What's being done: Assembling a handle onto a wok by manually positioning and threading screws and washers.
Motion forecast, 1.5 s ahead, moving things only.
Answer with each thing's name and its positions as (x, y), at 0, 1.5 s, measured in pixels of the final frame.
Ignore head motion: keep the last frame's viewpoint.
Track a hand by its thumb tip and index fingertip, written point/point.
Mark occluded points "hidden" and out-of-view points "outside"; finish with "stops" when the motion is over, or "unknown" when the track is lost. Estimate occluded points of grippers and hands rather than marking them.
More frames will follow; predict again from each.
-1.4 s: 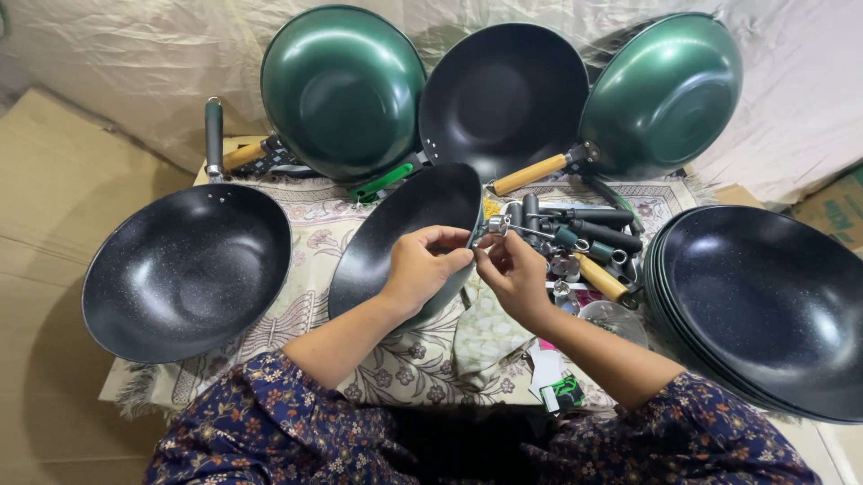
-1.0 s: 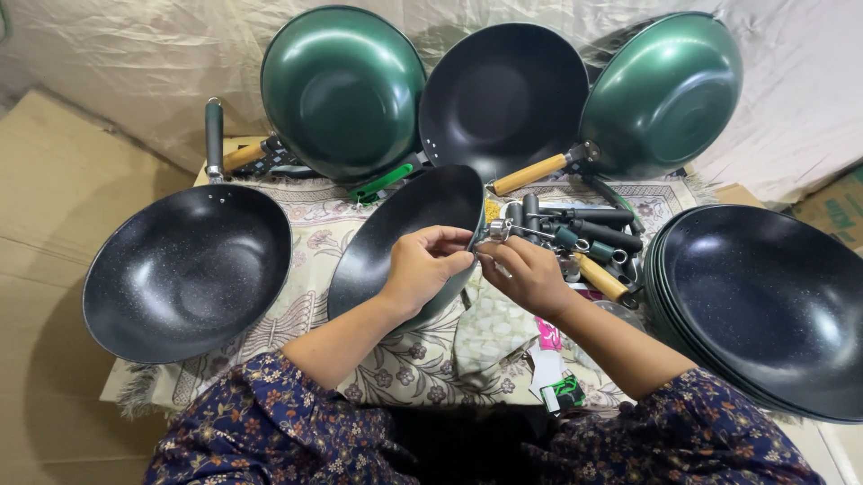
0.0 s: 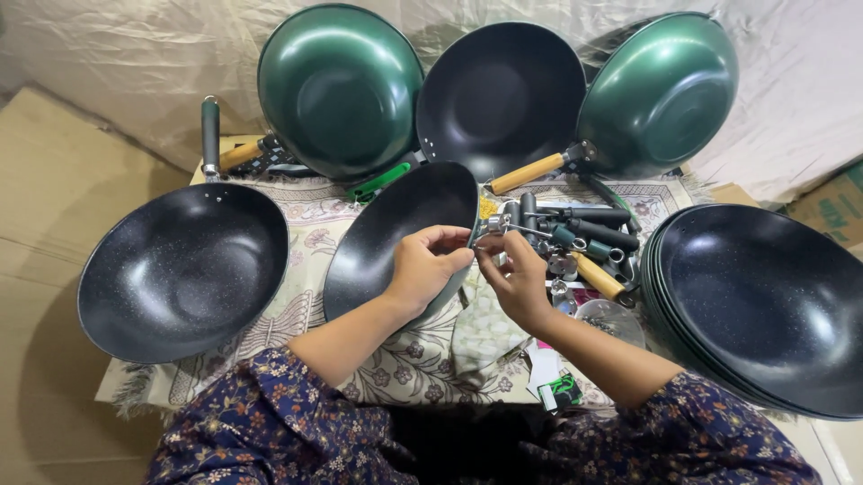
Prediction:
green wok with black interior and metal handle bracket: (401, 245) (407, 266)
left hand: (474, 257)/(469, 234) (496, 303)/(498, 269)
right hand: (478, 249)/(480, 241) (489, 287)/(496, 287)

